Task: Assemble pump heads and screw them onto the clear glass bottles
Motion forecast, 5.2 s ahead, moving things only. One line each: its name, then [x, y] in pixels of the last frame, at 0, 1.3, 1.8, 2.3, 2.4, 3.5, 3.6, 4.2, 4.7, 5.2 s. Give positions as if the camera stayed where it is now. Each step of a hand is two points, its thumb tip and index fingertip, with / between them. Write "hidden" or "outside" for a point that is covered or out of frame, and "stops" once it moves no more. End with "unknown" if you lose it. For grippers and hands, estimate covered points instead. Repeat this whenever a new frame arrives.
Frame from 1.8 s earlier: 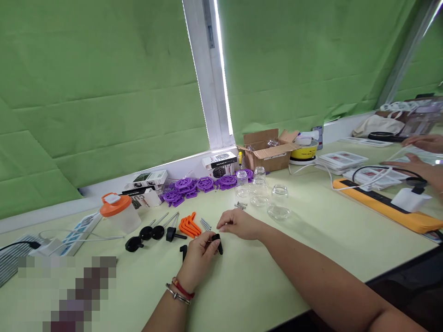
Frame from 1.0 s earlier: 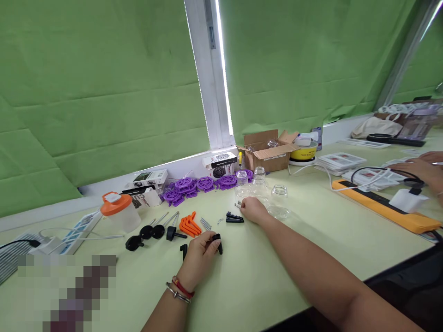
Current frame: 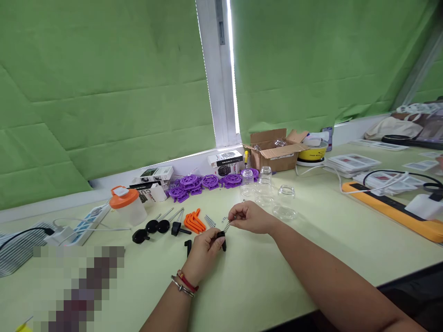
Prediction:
black L-shaped nozzle: [224, 241] [224, 241] [223, 243] [203, 247] [201, 249] hidden hidden hidden hidden hidden
black L-shaped nozzle: [239, 219] [239, 219] [239, 219] [239, 219] [239, 219] [233, 221] [229, 223] [224, 237] stops
left hand: [224, 238]/[225, 241] [227, 239]/[228, 242] [225, 238]/[227, 236] [202, 239]/[204, 236] [200, 240]/[203, 237] [210, 235]/[214, 225] [216, 236]/[215, 220] [220, 235]/[223, 237] stops
right hand: [232, 225]/[231, 223] [230, 235]/[224, 238] [229, 236]/[222, 239] [240, 208]/[238, 208] [245, 204]/[243, 204] [241, 225]/[240, 225] [237, 228]/[236, 227] [244, 205]/[241, 207] [244, 212]/[239, 213] [245, 213]/[240, 215]

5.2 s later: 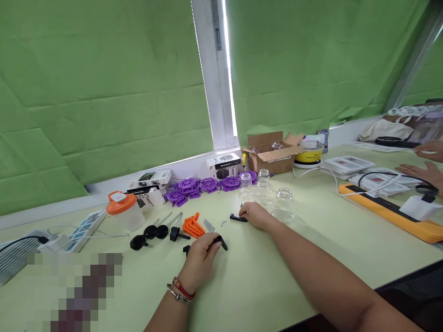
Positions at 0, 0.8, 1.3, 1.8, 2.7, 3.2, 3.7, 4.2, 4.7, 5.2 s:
small metal spring: [246, 207] [246, 207] [246, 207] [246, 207] [244, 206] [239, 206] [219, 231] [216, 233] hidden hidden
left hand: [220, 242]/[223, 241] [221, 243]/[224, 242] [222, 244]/[225, 243] [219, 242]/[223, 243] [219, 242]/[222, 243] [220, 243]/[221, 247] [219, 243]/[222, 248] [219, 244]/[222, 247] [219, 243]/[220, 249] [219, 243]/[223, 245]
right hand: [244, 216]/[240, 219] [244, 215]/[241, 218] [244, 214]/[242, 216] [223, 233]/[220, 237] [248, 211]/[245, 210] [245, 209]/[241, 207] [221, 233]/[220, 231] [223, 238]/[213, 231] [223, 239]/[215, 239] [223, 240]/[216, 243]

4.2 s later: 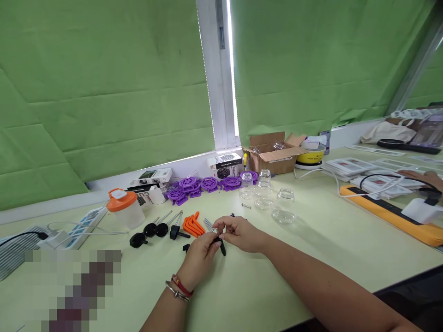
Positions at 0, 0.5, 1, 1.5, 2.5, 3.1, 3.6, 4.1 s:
black L-shaped nozzle: [221, 245] [221, 244] [221, 244] [219, 244] [202, 252] hidden hidden hidden
black L-shaped nozzle: [238, 218] [238, 218] [238, 218] [238, 218] [236, 218] [220, 227] [215, 241] [220, 247]
left hand: [219, 243]/[222, 246] [219, 242]/[219, 249] [219, 242]/[222, 245] [215, 242]/[218, 237] [197, 242]/[204, 247] [212, 235]/[208, 218] [220, 239]/[221, 241] [223, 248]/[225, 250]
right hand: [222, 237]/[213, 230] [223, 238]/[214, 238] [223, 239]/[216, 242] [221, 240]/[215, 241] [241, 223]/[239, 219] [224, 232]/[222, 229] [233, 221]/[232, 222] [238, 217]/[237, 219]

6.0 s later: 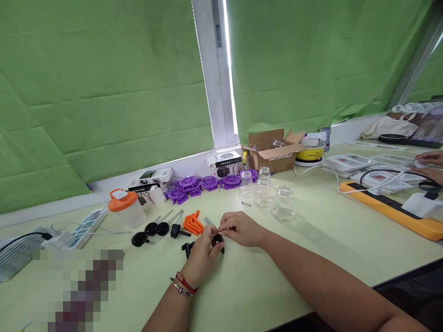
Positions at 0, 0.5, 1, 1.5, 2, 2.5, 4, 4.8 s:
black L-shaped nozzle: [219, 242] [221, 242] [221, 243] [221, 242] [221, 242] [221, 244] [214, 248] [205, 251]
small metal spring: [246, 204] [246, 204] [238, 207] [219, 232] hidden hidden hidden hidden
left hand: [223, 242]/[220, 236] [222, 243]/[221, 238] [224, 246]/[224, 242] [224, 245]/[225, 238] [224, 246]/[225, 241] [224, 245]/[224, 242] [205, 252]/[208, 240] [200, 251]/[203, 245]
right hand: [223, 233]/[216, 236] [246, 207]/[241, 204] [239, 209]/[232, 198] [220, 233]/[220, 225] [221, 234]/[222, 229] [223, 243]/[222, 242] [212, 242]/[209, 240] [209, 247]/[205, 248]

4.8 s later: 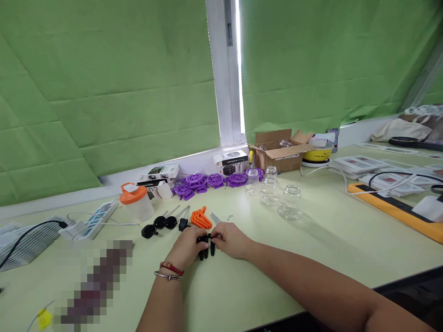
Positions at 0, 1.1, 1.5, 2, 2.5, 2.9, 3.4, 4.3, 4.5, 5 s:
black pump head with metal rod: [183, 223] [183, 223] [184, 223] [183, 221] [182, 222] [180, 220] [211, 217] [219, 210] [219, 210] [217, 215]
left hand: [207, 244]/[210, 239] [182, 221]/[179, 222] [189, 224]/[182, 222] [185, 224]/[181, 226] [185, 220]/[181, 226] [180, 217]/[177, 220] [209, 222]/[206, 216] [211, 229]/[207, 233] [215, 231]/[215, 235] [208, 226]/[206, 230]
right hand: [216, 241]/[212, 241] [225, 226]/[226, 227] [229, 221]/[229, 222] [228, 223]/[229, 224] [228, 224]/[229, 225] [228, 225]/[228, 225] [236, 202]/[236, 209] [240, 200]/[243, 204] stops

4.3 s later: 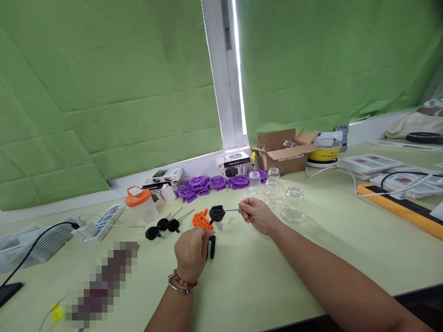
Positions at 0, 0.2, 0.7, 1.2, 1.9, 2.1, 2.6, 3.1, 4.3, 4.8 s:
black pump head with metal rod: [218, 213] [218, 213] [216, 218] [216, 219] [174, 221] [174, 221] [175, 221] [175, 221] [203, 224] [202, 224]
orange plastic lever: [206, 217] [206, 217] [206, 217] [206, 217] [206, 217] [206, 217] [204, 218] [205, 212] [231, 212] [231, 212]
left hand: [209, 232]/[205, 236] [213, 234]/[212, 238] [206, 229]/[205, 233] [201, 225]/[203, 215] [171, 214]/[174, 219] [172, 215]/[175, 220] [173, 215]/[176, 219] [173, 214]/[177, 219] [199, 217]/[203, 221] [201, 218]/[203, 223]
right hand: [240, 203]/[243, 207] [239, 203]/[243, 206] [238, 206]/[242, 208] [237, 207]/[241, 210] [218, 218]/[217, 220] [208, 220]/[211, 224] [208, 221]/[212, 226] [209, 216]/[212, 219] [234, 214]/[233, 214] [234, 214]/[234, 214]

